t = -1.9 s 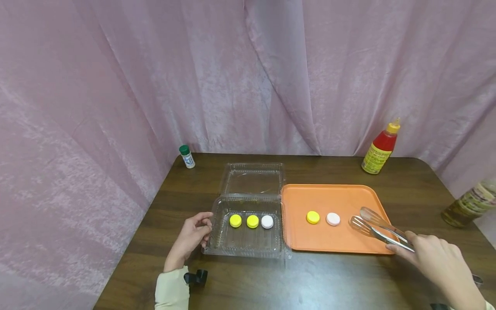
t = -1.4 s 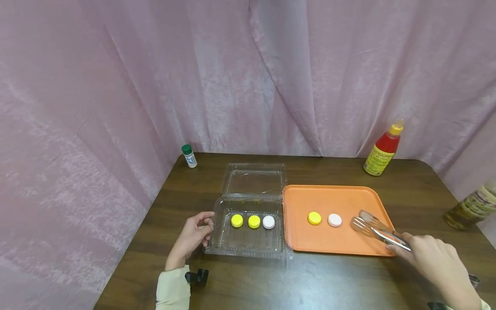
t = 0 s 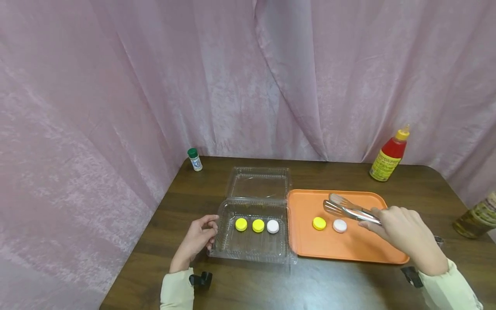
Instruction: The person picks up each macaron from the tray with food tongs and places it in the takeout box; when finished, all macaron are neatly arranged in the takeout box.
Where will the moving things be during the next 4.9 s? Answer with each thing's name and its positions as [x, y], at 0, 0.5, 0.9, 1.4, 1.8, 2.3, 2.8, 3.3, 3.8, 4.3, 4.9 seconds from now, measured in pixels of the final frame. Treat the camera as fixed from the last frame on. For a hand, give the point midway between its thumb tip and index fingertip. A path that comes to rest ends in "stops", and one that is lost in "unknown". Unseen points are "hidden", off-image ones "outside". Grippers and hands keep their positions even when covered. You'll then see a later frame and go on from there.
metal food tongs: [363, 214] [342, 207] [327, 206] [302, 209] [286, 212] [271, 226] [266, 233] [265, 233] [264, 233] [271, 226] [293, 222]
pale pink macaron: [333, 204] [311, 200] [296, 202] [270, 207] [255, 213] [240, 229] [238, 237] [237, 240] stops
right hand: [366, 225] [345, 219] [330, 216] [305, 218] [287, 218] [276, 231] [268, 238] [266, 239] [267, 236] [277, 232] [294, 227]

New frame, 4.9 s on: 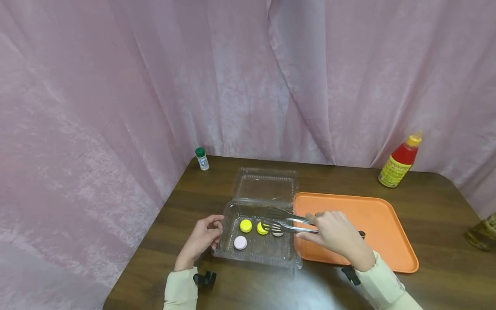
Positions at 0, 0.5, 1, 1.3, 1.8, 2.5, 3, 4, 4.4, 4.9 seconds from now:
metal food tongs: [299, 225] [323, 226] [345, 230] [361, 235] [378, 243] [379, 242] [380, 240] [353, 224] [337, 221] [318, 221]
pale pink macaron: [347, 230] [347, 230] [347, 230] [347, 230] [347, 230] [348, 229] [347, 226] [321, 214] [306, 212] [287, 214]
right hand: [300, 230] [323, 232] [345, 237] [360, 241] [374, 247] [379, 251] [379, 249] [354, 233] [335, 227] [317, 225]

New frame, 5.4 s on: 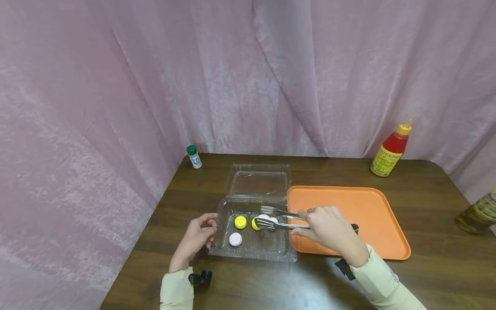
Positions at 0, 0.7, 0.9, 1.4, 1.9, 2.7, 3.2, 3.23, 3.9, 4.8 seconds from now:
metal food tongs: [292, 221] [285, 233] [285, 234] [282, 237] [290, 226] [317, 213] [340, 216] [341, 216] [353, 226] [353, 229]
pale pink macaron: [263, 220] [256, 234] [257, 235] [255, 241] stops
right hand: [294, 225] [285, 234] [287, 239] [285, 243] [291, 229] [318, 222] [340, 225] [340, 225] [349, 234] [352, 236]

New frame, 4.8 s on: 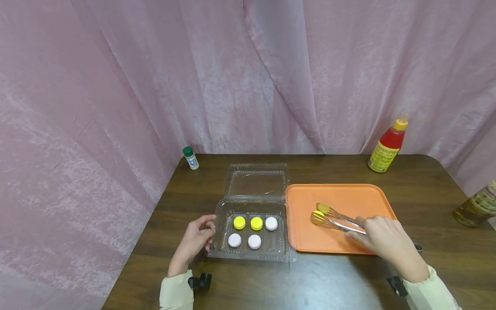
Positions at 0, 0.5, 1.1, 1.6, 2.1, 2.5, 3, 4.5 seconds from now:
metal food tongs: [352, 226] [349, 222] [343, 215] [332, 215] [315, 218] [304, 224] [298, 231] [297, 219]
yellow macaron: [318, 216] [315, 212] [309, 206] [297, 206] [281, 214] [272, 223] [270, 235] [271, 240]
right hand: [351, 233] [349, 230] [344, 224] [334, 223] [314, 222] [308, 230] [301, 237] [301, 226]

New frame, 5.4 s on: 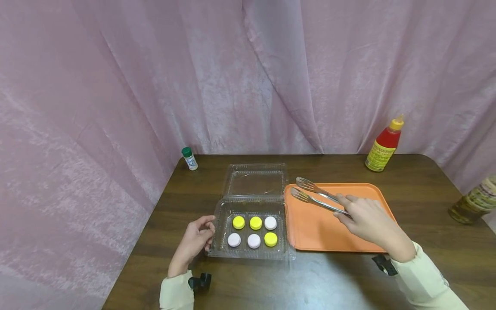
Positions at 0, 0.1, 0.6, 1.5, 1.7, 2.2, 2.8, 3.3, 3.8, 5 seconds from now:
metal food tongs: [332, 203] [335, 202] [363, 199] [394, 200] [402, 201] [418, 208] [421, 214] [419, 216] [419, 218] [417, 220]
right hand: [333, 209] [336, 208] [362, 205] [391, 204] [397, 206] [414, 215] [420, 221] [416, 226] [413, 222] [327, 178]

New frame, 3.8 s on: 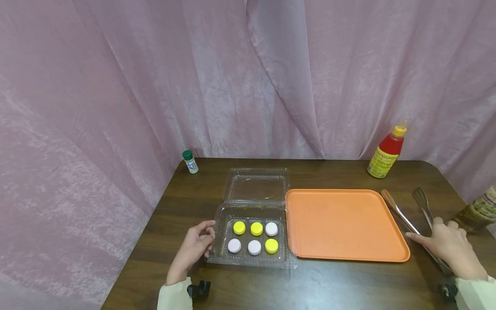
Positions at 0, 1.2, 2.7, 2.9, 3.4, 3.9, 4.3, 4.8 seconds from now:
clear plastic hinged takeout box: [253, 216] [253, 216] [254, 213] [255, 211] [254, 207] [254, 211] [253, 218] [252, 227]
right hand: [417, 230] [330, 184] [285, 191] [286, 187] [288, 184] [288, 188] [290, 197] [291, 217]

